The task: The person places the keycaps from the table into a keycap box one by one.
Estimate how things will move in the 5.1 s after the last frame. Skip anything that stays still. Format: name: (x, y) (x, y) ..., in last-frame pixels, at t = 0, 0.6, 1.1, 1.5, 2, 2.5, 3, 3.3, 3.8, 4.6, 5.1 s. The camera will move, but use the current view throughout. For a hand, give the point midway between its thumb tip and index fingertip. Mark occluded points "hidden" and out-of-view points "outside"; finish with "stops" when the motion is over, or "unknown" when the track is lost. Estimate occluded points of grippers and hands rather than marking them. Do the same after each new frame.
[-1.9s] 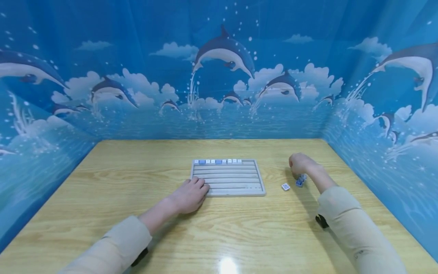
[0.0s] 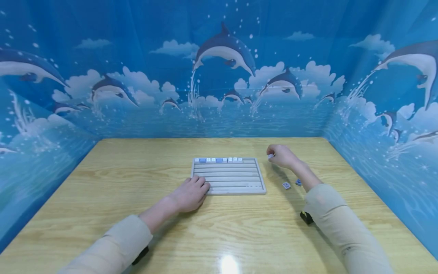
white keycap: (270, 156) (262, 157) (256, 158) (252, 157) (249, 156) (247, 159) stops
right hand: (269, 157) (260, 159) (255, 159) (250, 158) (247, 157) (246, 159) (245, 161) (245, 161) (245, 161) (245, 159) (258, 160)

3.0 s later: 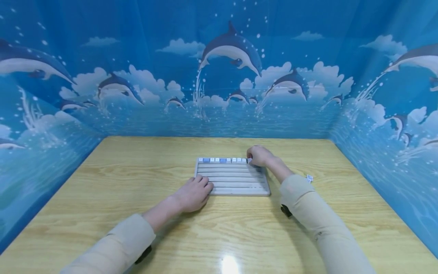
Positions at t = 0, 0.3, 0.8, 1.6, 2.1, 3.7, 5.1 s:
right hand: (249, 162) (250, 162) (250, 161) (249, 160) (263, 161) (309, 175) (287, 162)

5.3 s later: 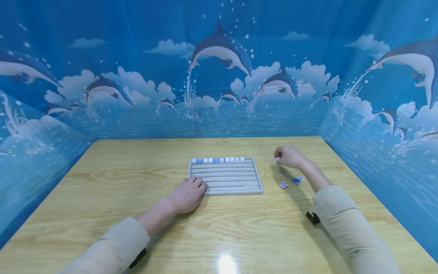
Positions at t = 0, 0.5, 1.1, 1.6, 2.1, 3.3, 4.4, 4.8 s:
white keycap: (277, 159) (268, 157) (259, 156) (253, 156) (248, 157) stops
right hand: (276, 160) (266, 158) (258, 157) (250, 158) (246, 156) (246, 160) (253, 156) (263, 160)

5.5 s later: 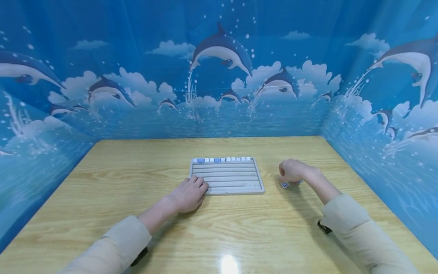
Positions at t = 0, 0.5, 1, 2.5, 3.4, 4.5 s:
white keycap: (284, 185) (282, 185) hidden (268, 166) (251, 163) (222, 162)
right hand: (281, 180) (283, 187) (282, 183) (266, 168) (250, 165) (219, 165)

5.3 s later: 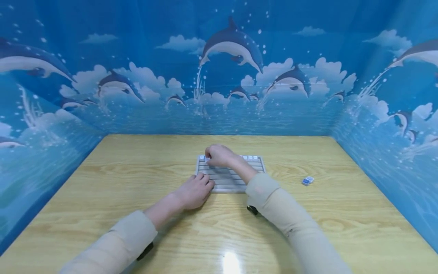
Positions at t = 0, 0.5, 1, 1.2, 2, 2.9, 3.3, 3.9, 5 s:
right hand: (206, 161) (205, 159) (205, 160) (204, 161) (203, 161) (199, 159) (207, 158) (232, 159) (275, 164)

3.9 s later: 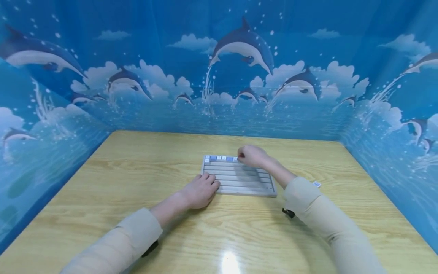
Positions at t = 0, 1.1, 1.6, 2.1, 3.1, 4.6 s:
white keycap: (318, 184) (318, 184) (318, 184) (318, 185) hidden (298, 166)
right hand: (238, 160) (282, 167) (304, 175) (314, 182) (313, 177) (297, 163)

